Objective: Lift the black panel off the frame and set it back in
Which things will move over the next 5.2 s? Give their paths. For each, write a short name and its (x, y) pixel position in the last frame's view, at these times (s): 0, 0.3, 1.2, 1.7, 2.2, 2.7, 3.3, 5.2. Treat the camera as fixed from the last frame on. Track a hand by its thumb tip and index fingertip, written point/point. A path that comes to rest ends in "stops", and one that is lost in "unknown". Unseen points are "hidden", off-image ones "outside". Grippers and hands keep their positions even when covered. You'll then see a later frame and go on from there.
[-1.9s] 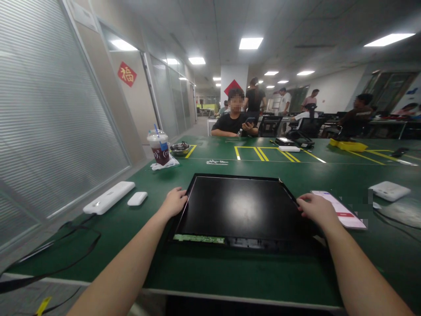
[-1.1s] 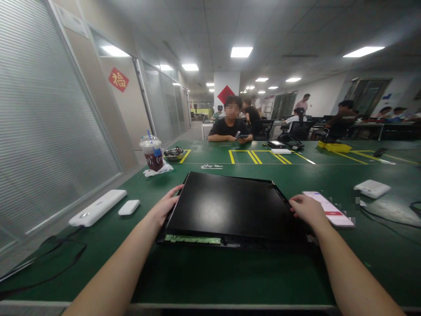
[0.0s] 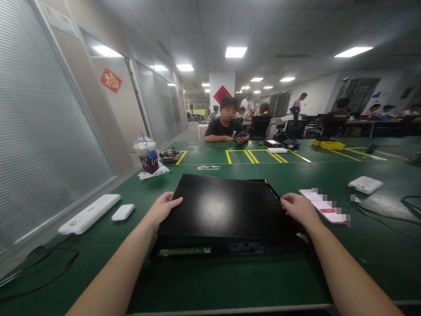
black flat panel: (224, 207) (224, 205) (228, 197) (233, 195) (278, 169) (309, 181) (298, 184) (234, 194)
left hand: (183, 198)/(180, 195) (186, 197)/(178, 194) (178, 194)/(175, 188) (174, 194)/(175, 193) (180, 204)/(179, 198) (182, 207)/(181, 202) (182, 209)/(183, 205) (176, 195)/(173, 186)
right hand: (282, 200)/(280, 202) (284, 200)/(281, 201) (288, 190)/(285, 187) (290, 192)/(281, 181) (309, 187)/(317, 175) (314, 190)/(334, 185) (303, 200)/(305, 193) (287, 195)/(280, 190)

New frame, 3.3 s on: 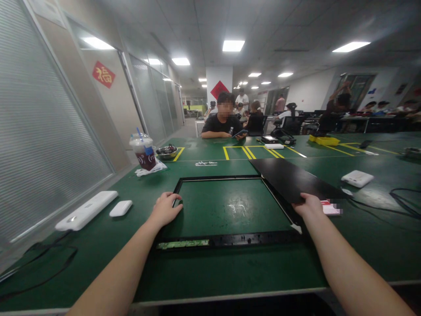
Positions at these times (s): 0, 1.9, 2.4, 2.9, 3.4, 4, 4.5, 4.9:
black flat panel: (294, 178) (231, 189) (217, 191) (213, 195) (204, 196) (221, 198) stops
left hand: (180, 205)/(181, 200) (173, 191)/(170, 182) (165, 187)/(168, 173) (165, 189)/(171, 176) (156, 185)/(161, 175) (171, 191)/(173, 181) (175, 193)/(175, 186) (177, 196)/(178, 187)
right hand: (298, 194)/(300, 188) (283, 189)/(276, 185) (273, 196)/(269, 190) (275, 194)/(275, 189) (270, 194)/(269, 189) (277, 194)/(278, 189) (278, 194)/(279, 188) (278, 195)/(276, 190)

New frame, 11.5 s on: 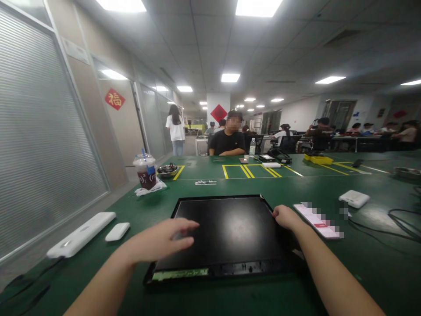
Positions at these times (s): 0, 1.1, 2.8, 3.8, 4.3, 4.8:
black flat panel: (222, 229) (222, 226) (222, 222) (272, 204) (295, 196) (295, 197)

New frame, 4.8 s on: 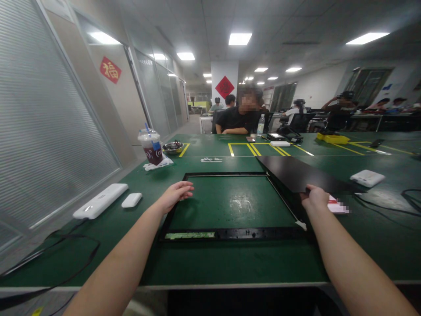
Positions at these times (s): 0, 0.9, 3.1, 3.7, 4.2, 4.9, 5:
black flat panel: (304, 175) (255, 176) (230, 197) (231, 200) stops
left hand: (193, 187)/(192, 186) (177, 178)/(183, 180) (188, 192)/(181, 187) (190, 196)/(186, 193) (190, 196)/(185, 192) (189, 196)/(185, 191) (185, 194)/(182, 186)
right hand: (305, 186)/(317, 185) (297, 179)/(297, 176) (271, 191)/(275, 186) (270, 194)/(274, 191) (269, 195)/(275, 191) (274, 192)/(271, 185) (276, 192)/(274, 185)

